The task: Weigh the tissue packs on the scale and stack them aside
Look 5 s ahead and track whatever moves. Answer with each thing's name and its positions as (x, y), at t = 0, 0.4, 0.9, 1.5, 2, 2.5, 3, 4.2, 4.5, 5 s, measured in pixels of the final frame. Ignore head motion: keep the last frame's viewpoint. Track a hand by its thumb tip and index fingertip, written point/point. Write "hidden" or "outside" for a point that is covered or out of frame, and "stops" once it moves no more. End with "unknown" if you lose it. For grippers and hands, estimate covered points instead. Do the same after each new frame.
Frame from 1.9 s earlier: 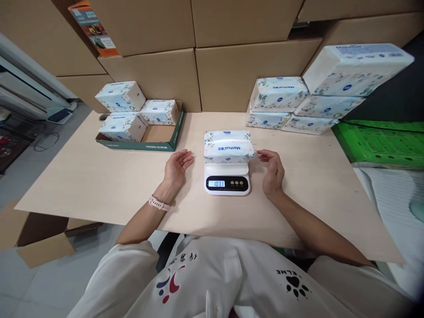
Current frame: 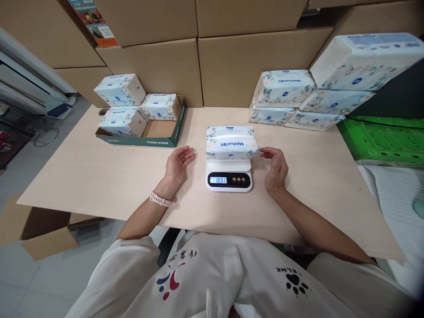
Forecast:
white floral tissue pack: (231, 142) (231, 142) (231, 142) (231, 142) (231, 142) (238, 131) (294, 62) (298, 61) stops
left hand: (184, 149)/(187, 148) (188, 148)/(194, 149) (188, 149)/(194, 149) (190, 150)/(196, 151) (194, 151)/(198, 153) (215, 143)/(222, 136) (276, 88)/(282, 60) (109, 117)/(105, 117) unknown
right hand: (278, 154)/(261, 151) (278, 154)/(261, 151) (277, 154)/(260, 152) (277, 155)/(261, 159) (275, 154)/(259, 156) (259, 150)/(261, 127) (312, 59)/(333, 34) (138, 114)/(138, 118) (133, 113)/(136, 118) (140, 116)/(142, 121)

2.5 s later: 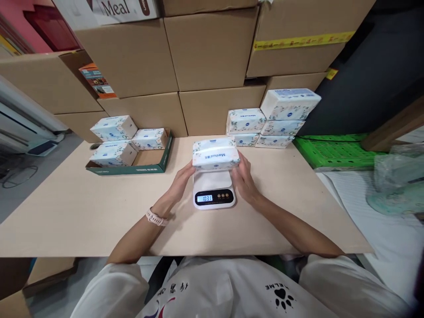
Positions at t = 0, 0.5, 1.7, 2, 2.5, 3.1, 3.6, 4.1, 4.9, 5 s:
white floral tissue pack: (215, 155) (247, 106) (251, 104) stops
white floral tissue pack: (113, 155) (113, 155) (113, 155) (115, 158) (120, 158) (130, 121) (211, 166) stops
left hand: (197, 165)/(203, 159) (238, 122)/(239, 105) (104, 151)/(100, 151) unknown
right hand: (233, 168)/(233, 150) (257, 104)/(266, 91) (131, 147)/(131, 150) (127, 146)/(129, 150) (132, 148)/(134, 152) (150, 113)/(147, 122) (230, 165)/(225, 161) (232, 167)/(224, 161) (238, 174)/(229, 165) (241, 173)/(232, 165)

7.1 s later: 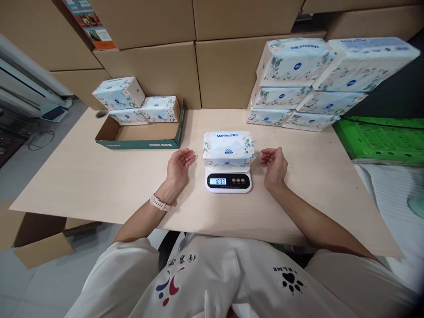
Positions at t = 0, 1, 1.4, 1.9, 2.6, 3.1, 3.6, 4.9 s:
white floral tissue pack: (228, 148) (228, 148) (227, 150) (256, 130) (403, 22) (397, 21) stops
white floral tissue pack: (119, 93) (119, 93) (119, 93) (119, 93) (119, 93) (119, 93) (119, 93) (230, 149)
left hand: (182, 151)/(187, 151) (182, 150)/(187, 151) (198, 155)/(200, 151) (231, 151)/(225, 130) (374, 49)/(368, 35) (156, 77)/(151, 71) unknown
right hand: (282, 145)/(262, 153) (282, 146)/(262, 153) (255, 163)/(252, 152) (260, 155)/(285, 140) (390, 51)/outside (279, 66)/(277, 54) (145, 80)/(141, 88) (260, 157)/(255, 147)

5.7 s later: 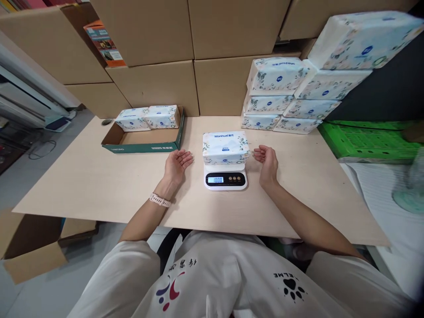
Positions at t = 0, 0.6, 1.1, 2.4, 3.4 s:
white floral tissue pack: (225, 148) (225, 148) (225, 148) (225, 148) (273, 136)
left hand: (180, 150)/(183, 152) (181, 150)/(185, 153) (182, 151)/(185, 153) (181, 151)/(187, 153) (246, 161)/(247, 148)
right hand: (270, 147)/(259, 148) (268, 147)/(256, 149) (271, 146)/(257, 149) (270, 146)/(256, 149) (282, 152)/(292, 137)

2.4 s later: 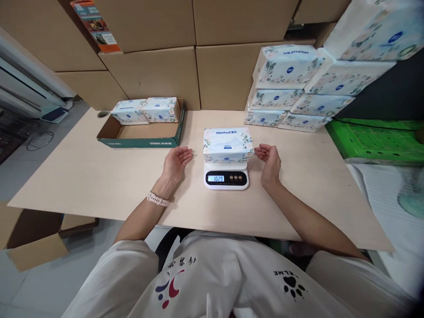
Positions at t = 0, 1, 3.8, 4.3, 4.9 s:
white floral tissue pack: (228, 144) (279, 133) (314, 134) stops
white floral tissue pack: (162, 110) (162, 110) (161, 113) (160, 106) (221, 125)
left hand: (180, 147)/(186, 149) (249, 160)/(250, 146) (154, 97)/(147, 100) (142, 87)/(140, 92) (202, 128)/(199, 114)
right hand: (274, 144)/(259, 147) (288, 151)/(299, 135) unknown

